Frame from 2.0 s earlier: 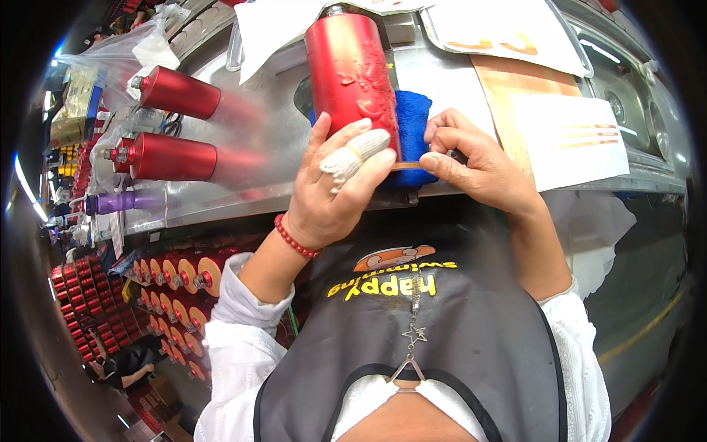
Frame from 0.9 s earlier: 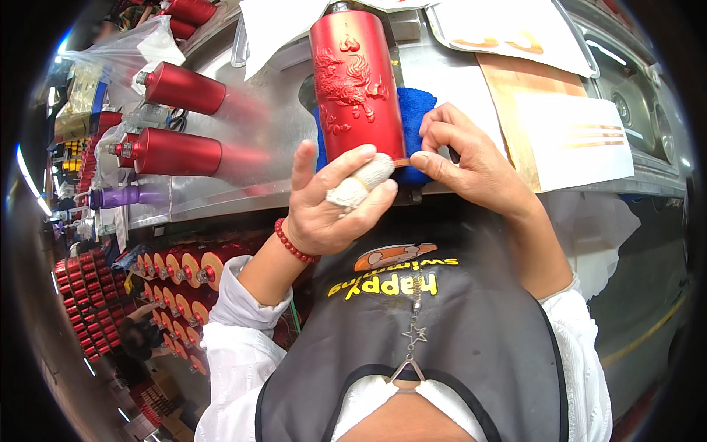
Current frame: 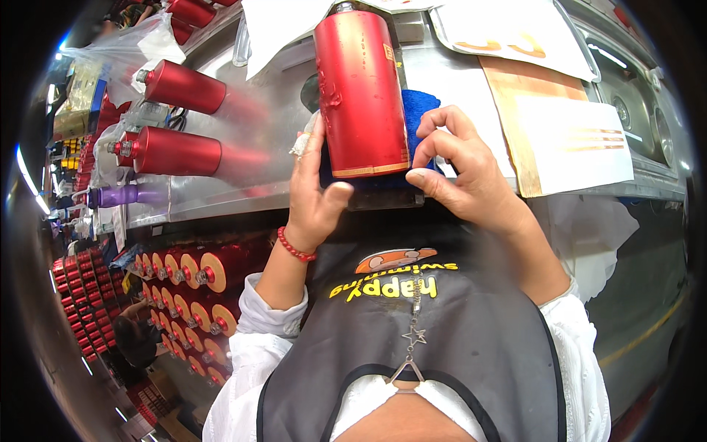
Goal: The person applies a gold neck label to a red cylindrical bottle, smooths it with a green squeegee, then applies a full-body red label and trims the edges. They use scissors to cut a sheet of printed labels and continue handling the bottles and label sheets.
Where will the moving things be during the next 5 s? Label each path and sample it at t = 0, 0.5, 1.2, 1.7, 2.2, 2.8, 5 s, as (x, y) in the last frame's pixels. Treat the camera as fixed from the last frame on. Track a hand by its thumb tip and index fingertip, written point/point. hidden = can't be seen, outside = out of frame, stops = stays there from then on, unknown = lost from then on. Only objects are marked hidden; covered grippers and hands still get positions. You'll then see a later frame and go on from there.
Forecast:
red bottle with gold shoulder: (360, 94) (360, 94) (360, 93) (360, 87) (357, 87) (352, 71) (369, 94)
thin gold strip decal: (371, 170) (375, 170) (382, 169) (361, 166) (373, 169) hidden (385, 177)
green squeegee: hidden hidden hidden (396, 168) (426, 177) (435, 177) hidden
left hand: (352, 181)/(324, 114) (363, 166)/(325, 107) (359, 194)/(366, 179) (380, 169)/(345, 108) (380, 175)/(335, 121) (411, 166)/(371, 100) (315, 19)/(355, 25)
right hand: (413, 176)/(426, 167) (403, 175)/(418, 167) (402, 174)/(419, 167) (391, 153)/(395, 131) (423, 151)/(424, 139) (435, 149)/(434, 137) (413, 185)/(405, 106)

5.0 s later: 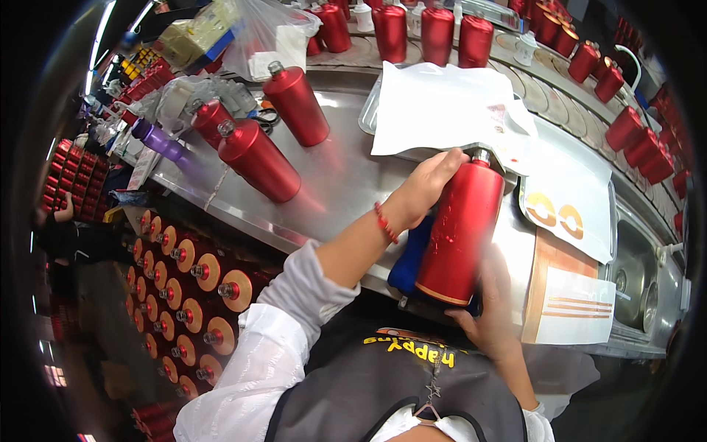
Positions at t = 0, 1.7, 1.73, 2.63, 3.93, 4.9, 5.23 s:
red bottle with gold shoulder: (461, 230) (315, 209) (316, 209) outside hidden hidden hidden
plain red bottle: hidden hidden hidden hidden hidden (464, 45) (475, 29)
left hand: (456, 147)/(472, 161) (307, 170)/(302, 155) (311, 169)/(303, 155) outside (240, 362)/(224, 346) (238, 185)/(219, 174) (263, 186)/(244, 175)
right hand: (452, 306)/(484, 256) (463, 259)/(462, 232) (463, 259)/(462, 232) (373, 296)/(345, 282) (335, 249)/(319, 240) (467, 12)/(474, 10) outside

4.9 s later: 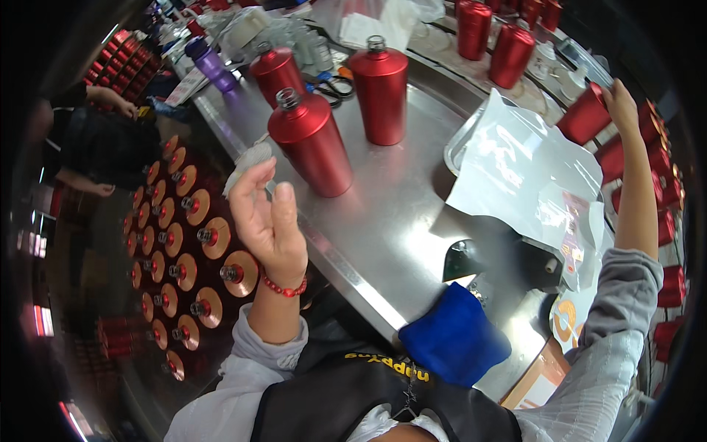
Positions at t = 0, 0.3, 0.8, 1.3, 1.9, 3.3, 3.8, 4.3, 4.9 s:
plain red bottle: (585, 115) (611, 114) (400, 195) (407, 188) stops
gold ring decal: (584, 348) (584, 348) (584, 348) (585, 344) (586, 341) (613, 332) (616, 318) (262, 157) hidden
left hand: (284, 186)/(265, 160) (316, 200)/(297, 173) (293, 258)/(289, 234) (316, 276)/(317, 251) (365, 336)/(366, 319) (326, 328)/(330, 312) (346, 369)/(348, 359) (315, 368)/(317, 362) (299, 346)/(301, 343)
right hand: (606, 86)/(613, 89) (644, 90)/(648, 100) (383, 154)/(392, 124) (558, 283)/(550, 257) (589, 358)/(586, 353) (614, 339)/(619, 344) (631, 306)/(633, 310) (221, 146)/(242, 134) (135, 136)/(140, 126)

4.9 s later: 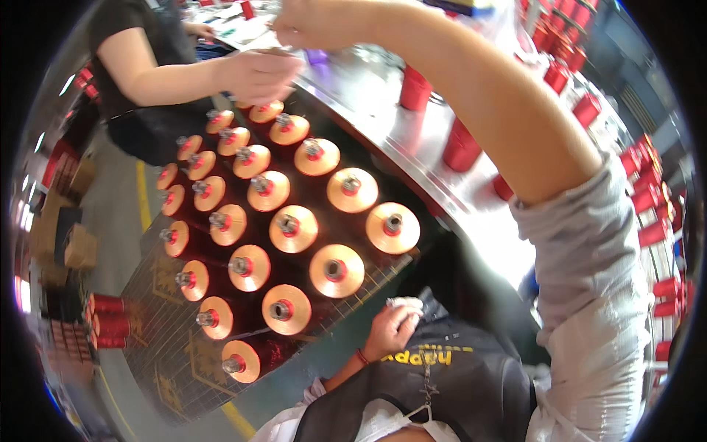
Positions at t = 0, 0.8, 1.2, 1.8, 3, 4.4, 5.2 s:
pink printed label sheet: hidden hidden hidden hidden (553, 375) (561, 437) (592, 335)
left hand: (414, 316)/(417, 312) (572, 302)/(576, 296) (586, 302)/(589, 300) (555, 419)/(555, 422) (524, 373)/(542, 373) (562, 384)/(567, 381) (600, 340)/(605, 291)
right hand: (289, 43)/(295, 37) (588, 273)/(595, 272) (590, 370)/(593, 367) outside (548, 390)/(550, 381) outside (594, 399)/(605, 383)

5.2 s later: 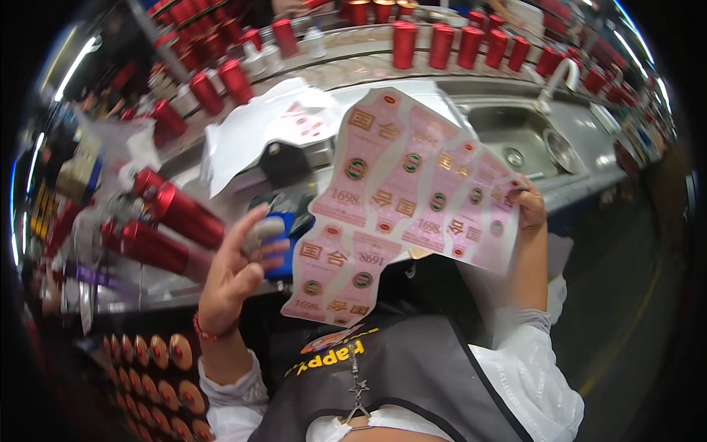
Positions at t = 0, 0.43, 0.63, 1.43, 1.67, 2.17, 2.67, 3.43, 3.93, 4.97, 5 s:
embossed red bottle: hidden hidden (117, 246) (117, 246) (117, 246) (117, 246) (117, 244) (89, 299) stops
pink printed label sheet: (414, 182) (309, 212) (287, 289) (72, 397) (73, 399) (82, 409) (73, 403) hidden hidden hidden hidden
black-handled scissors: hidden hidden hidden hidden hidden (108, 255) (108, 255) (108, 255) (151, 233) (118, 262) (113, 265)
left hand: (259, 270)/(263, 208) (260, 198)/(256, 161) (247, 296)/(262, 263) unknown
right hand: (511, 198)/(498, 175) (390, 116)/(364, 112) (331, 174)/(300, 192) (174, 197)/(173, 194) (146, 170)/(147, 167) (113, 207)/(114, 196) (110, 220)/(116, 211) (82, 253)/(93, 249) (161, 218)/(168, 206) (127, 246)/(129, 242) (122, 253)/(125, 249)

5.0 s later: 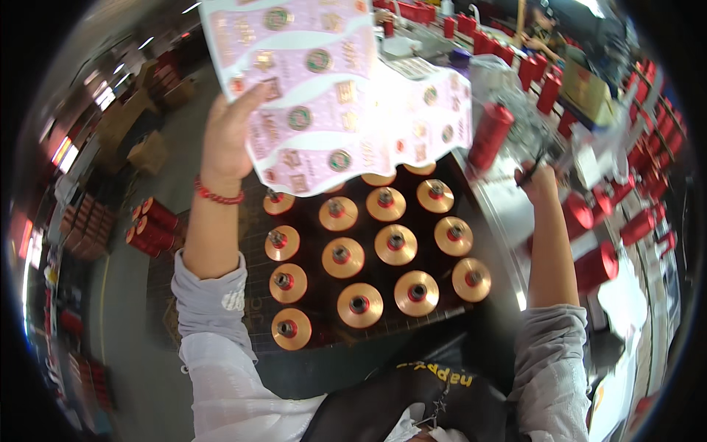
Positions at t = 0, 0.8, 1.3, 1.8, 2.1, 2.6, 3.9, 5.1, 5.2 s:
pink printed label sheet: (304, 91) (325, 126) (347, 152) (346, 169) (347, 174) (360, 189) (458, 218) (590, 361) (588, 358)
black-handled scissors: (532, 168) (454, 301) (452, 300) (453, 301) (451, 302) (454, 301) (499, 296) (549, 405) (552, 399)
small pink label sheet piece: hidden hidden hidden hidden hidden hidden (518, 254) (589, 408) (587, 404)
left hand: (262, 91)/(277, 69) (273, 151)/(289, 114) (298, 180)/(310, 141) (303, 203)/(313, 161) (304, 212)/(313, 172) (321, 226)/(327, 183) (419, 248)/(429, 219) (574, 349)/(583, 340) (574, 351)/(582, 344)
right hand: (523, 158)/(526, 161) (470, 344)/(442, 303) (469, 328)/(448, 320) (474, 326)/(448, 323) (472, 326)/(449, 327) (477, 323)/(453, 327) (529, 323)/(485, 317) (569, 420)/(548, 419) (564, 416)/(548, 414)

